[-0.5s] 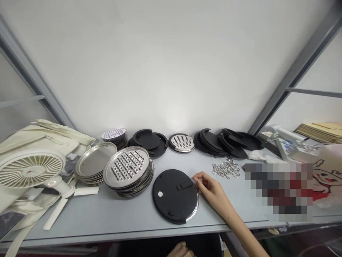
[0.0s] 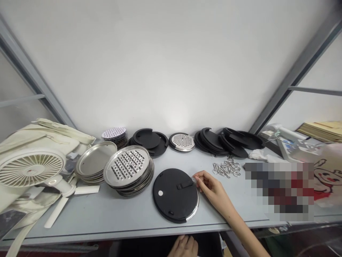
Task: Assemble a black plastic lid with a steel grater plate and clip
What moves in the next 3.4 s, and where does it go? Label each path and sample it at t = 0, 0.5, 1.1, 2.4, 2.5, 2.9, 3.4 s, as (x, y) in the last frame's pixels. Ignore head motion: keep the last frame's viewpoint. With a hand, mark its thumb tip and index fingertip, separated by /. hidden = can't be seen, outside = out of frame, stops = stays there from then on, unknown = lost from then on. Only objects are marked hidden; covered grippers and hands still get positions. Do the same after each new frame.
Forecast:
right hand: (196, 177)/(195, 180) (196, 176)/(196, 179) (195, 180)/(196, 185) (195, 180)/(199, 190) (195, 180)/(199, 191) (195, 181)/(193, 188) (195, 182)/(192, 187)

